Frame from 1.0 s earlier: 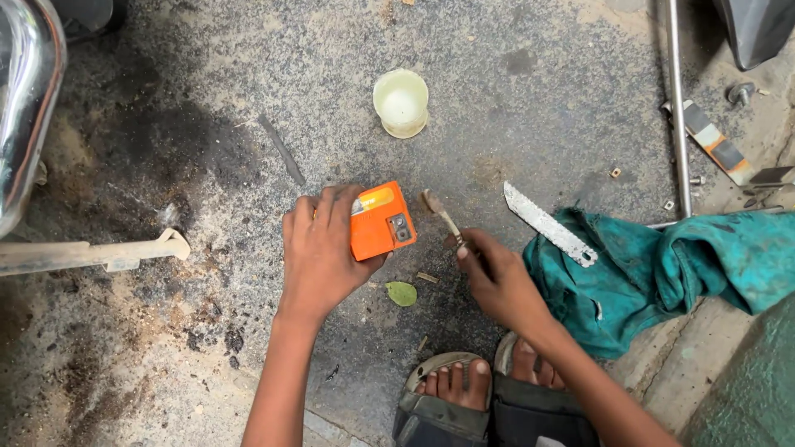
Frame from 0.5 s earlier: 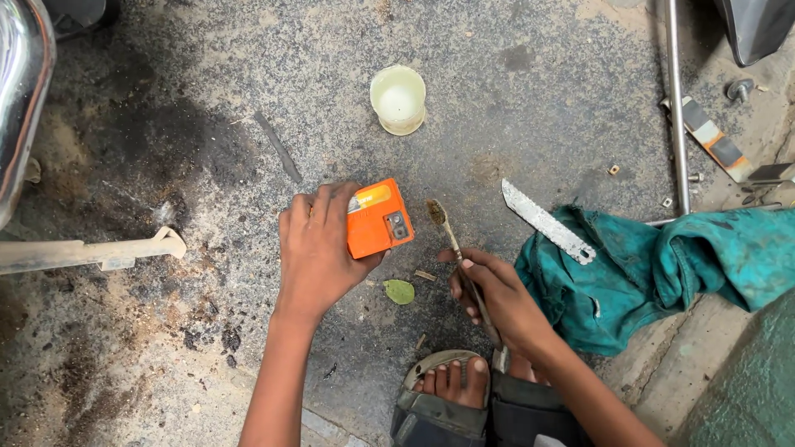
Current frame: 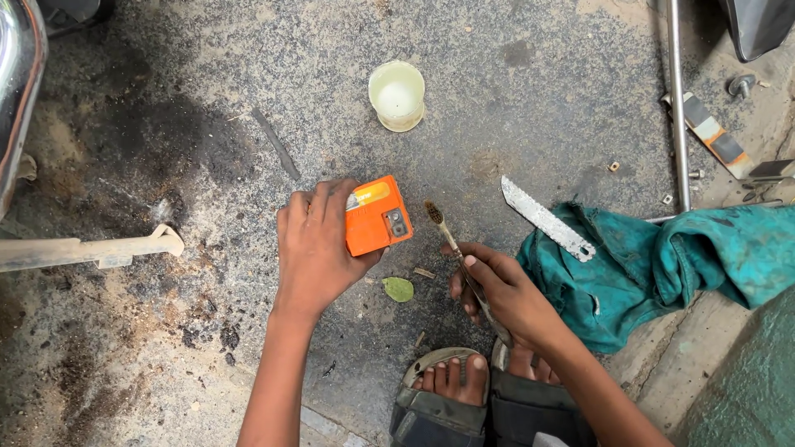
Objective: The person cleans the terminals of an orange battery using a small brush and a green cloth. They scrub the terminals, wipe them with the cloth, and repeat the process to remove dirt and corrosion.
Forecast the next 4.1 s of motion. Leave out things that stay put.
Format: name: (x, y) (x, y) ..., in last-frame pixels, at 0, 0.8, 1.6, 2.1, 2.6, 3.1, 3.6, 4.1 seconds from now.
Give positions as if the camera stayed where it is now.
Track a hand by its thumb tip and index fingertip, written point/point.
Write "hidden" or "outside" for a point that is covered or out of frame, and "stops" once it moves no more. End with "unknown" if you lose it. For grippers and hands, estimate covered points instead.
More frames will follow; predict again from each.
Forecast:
orange battery: (366, 217) (367, 215) (367, 216) (367, 215) (370, 243) (378, 229) stops
small dirty toothbrush: (460, 257) (634, 255) (696, 192) (532, 222) (569, 206) (500, 253) (456, 233) (460, 223)
green cloth: (650, 269) (650, 269) (642, 245) (655, 238) stops
left hand: (375, 253)/(351, 181) (375, 250)/(349, 178) (375, 251)/(350, 179) (375, 247)/(349, 178) (379, 280)/(370, 243) (370, 269)/(359, 202) (365, 269)/(364, 201) (367, 271)/(365, 202)
right hand: (468, 260)/(444, 253) (640, 269)/(637, 259) (690, 203)/(688, 201) (534, 244)/(538, 232) (566, 222)/(573, 210) (511, 258)/(505, 248) (476, 237)/(458, 224) (490, 223)/(469, 207)

